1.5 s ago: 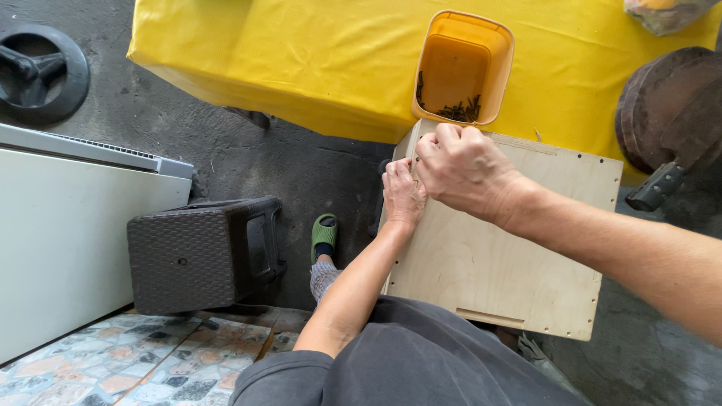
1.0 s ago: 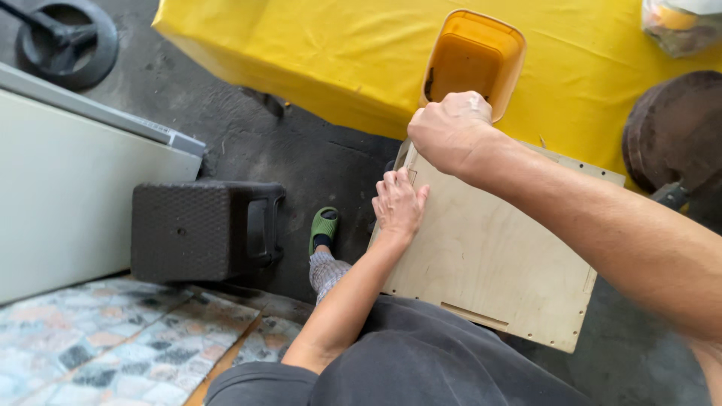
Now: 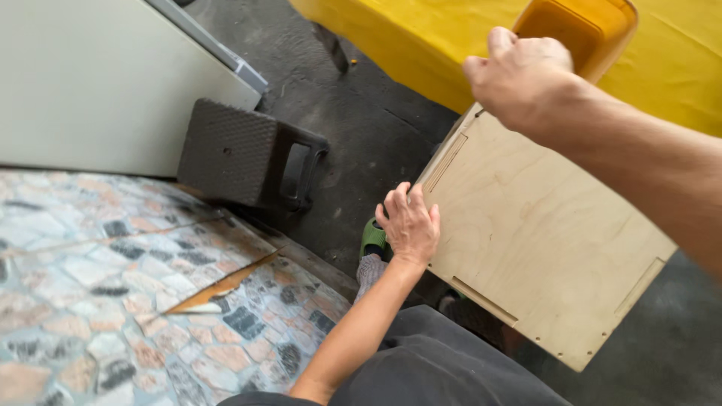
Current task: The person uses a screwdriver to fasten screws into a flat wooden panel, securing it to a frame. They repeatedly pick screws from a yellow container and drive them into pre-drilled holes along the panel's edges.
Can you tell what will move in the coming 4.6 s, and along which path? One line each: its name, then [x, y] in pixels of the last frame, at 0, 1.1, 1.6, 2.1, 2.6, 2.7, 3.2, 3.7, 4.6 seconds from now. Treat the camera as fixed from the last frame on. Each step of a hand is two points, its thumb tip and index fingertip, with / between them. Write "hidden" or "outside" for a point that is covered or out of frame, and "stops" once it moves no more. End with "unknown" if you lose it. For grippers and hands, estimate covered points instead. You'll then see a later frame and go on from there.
left hand: [436, 206]/[418, 183] [418, 182]/[394, 177] [418, 183]/[394, 177] [417, 181]/[393, 177] [419, 180]/[394, 176] [419, 180]/[394, 176] [420, 180]/[395, 176] stops
right hand: [510, 102]/[495, 68] [505, 94]/[486, 60] [481, 83]/[479, 73] [514, 86]/[498, 71] [486, 91]/[483, 76] [481, 88]/[475, 76] [515, 76]/[504, 67] [505, 83]/[503, 80] [512, 91]/[487, 79]

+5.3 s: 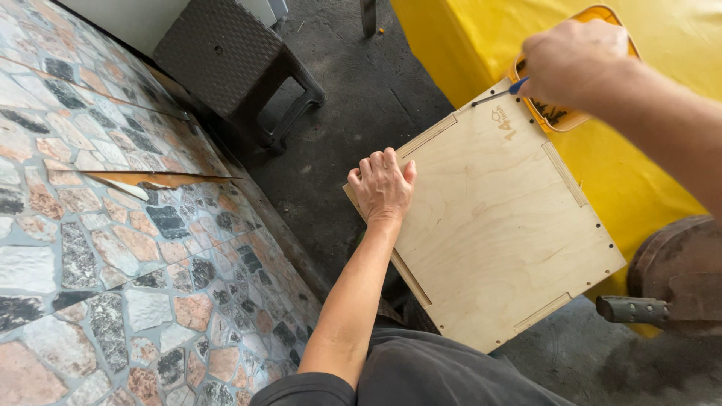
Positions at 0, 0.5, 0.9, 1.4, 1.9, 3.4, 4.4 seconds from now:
blue screwdriver with red cap: [519, 87] hidden hidden hidden [511, 88] [502, 85] [479, 95]
right hand: [524, 95]/[539, 79] [499, 104]/[499, 97] [501, 108]/[499, 106] [518, 101]/[518, 96] [540, 106]/[525, 74] [529, 101]/[528, 78] [507, 95]/[503, 84]

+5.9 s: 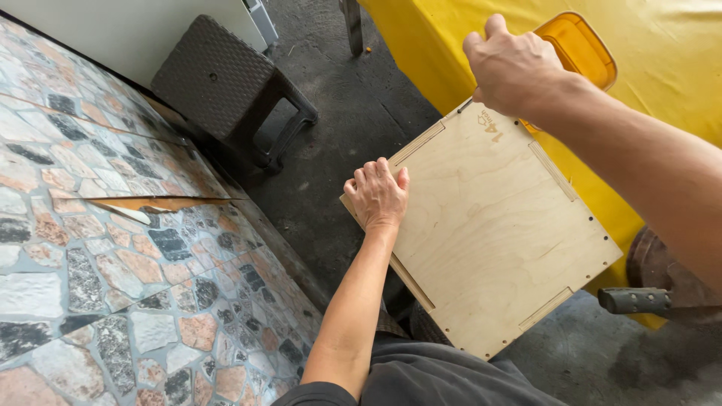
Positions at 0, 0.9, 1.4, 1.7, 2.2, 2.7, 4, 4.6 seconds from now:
blue screwdriver with red cap: [472, 100] [492, 105] [497, 85] [484, 99] [501, 99] [625, 217] [656, 275] [679, 333]
left hand: [403, 169]/[382, 166] [401, 184]/[380, 174] [402, 184]/[380, 174] [402, 184]/[380, 172] [400, 185]/[380, 174] [477, 132]/[474, 110] [497, 111]/[498, 107] [571, 257]/[571, 253]
right hand: [474, 100]/[481, 56] [521, 56]/[520, 70] [500, 74]/[481, 73] [507, 56]/[495, 71] [545, 45]/[539, 59] [686, 203]/[669, 205] [709, 282]/[698, 276] outside

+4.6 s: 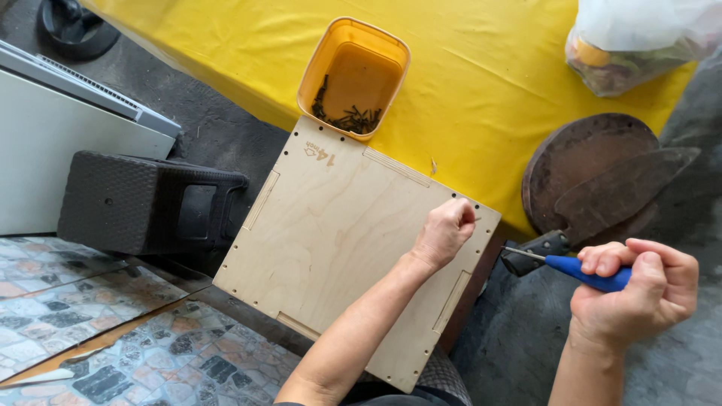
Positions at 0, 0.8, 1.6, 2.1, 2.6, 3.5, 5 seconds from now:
blue screwdriver with red cap: [571, 266] [575, 282] [536, 250] [548, 248] [539, 246] [533, 239] [516, 242]
left hand: [471, 221]/[469, 217] [482, 229]/[488, 223] [462, 237]/[464, 214] [441, 235]/[441, 221] [441, 234]/[442, 221] [449, 245]/[468, 230] [451, 244]/[472, 227]
right hand: [643, 261]/[627, 259] [639, 279]/[625, 279] [594, 233]/[579, 237] [626, 236]/[607, 236] [623, 239]/[603, 237] [616, 234]/[599, 232] [570, 226]/[554, 229]

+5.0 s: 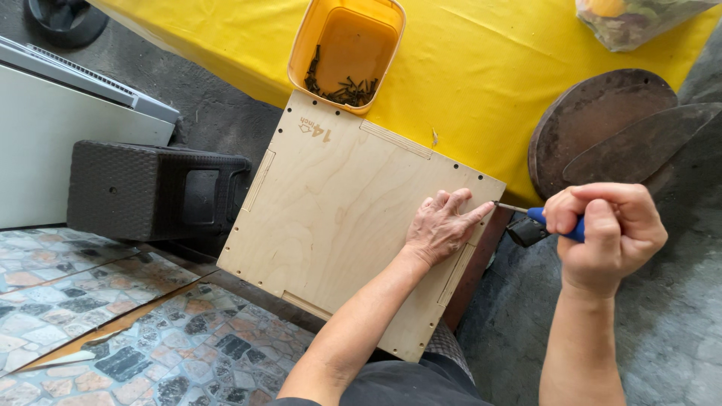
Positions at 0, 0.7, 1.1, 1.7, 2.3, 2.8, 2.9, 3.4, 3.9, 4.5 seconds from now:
blue screwdriver with red cap: [539, 215] [546, 202] [559, 215] [560, 203] [546, 211] [551, 198] stops
left hand: [469, 222]/[491, 204] [472, 222]/[479, 197] [468, 220]/[476, 199] [466, 219]/[472, 200] [462, 222]/[468, 203] [461, 224]/[467, 205] stops
right hand: [600, 196]/[581, 200] [573, 206]/[562, 187] [574, 184]/[604, 188] [583, 213]/[596, 181] [549, 184]/[559, 192] [572, 194]/[571, 161] [559, 195]/[568, 160] [569, 162]/[581, 169] [562, 155]/[571, 168] [569, 204]/[556, 178]

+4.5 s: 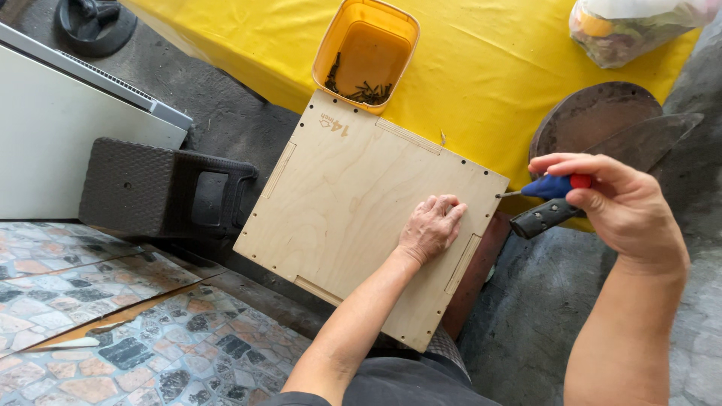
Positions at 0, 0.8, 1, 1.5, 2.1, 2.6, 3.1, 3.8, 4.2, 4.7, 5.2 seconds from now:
blue screwdriver with red cap: [546, 187] [542, 181] [547, 191] [538, 186] [537, 182] [540, 183] [544, 196] [540, 187] [559, 195] [550, 197] [552, 186]
right hand: [566, 192]/[554, 169] [534, 166]/[536, 165] [580, 143]/[576, 160] [562, 196]/[548, 169] [528, 195]/[540, 163] [514, 173]/[532, 143] [558, 165]/[578, 172] [556, 191]/[520, 175] [635, 168]/[606, 168] [567, 190]/[538, 162] [623, 148]/[599, 148]

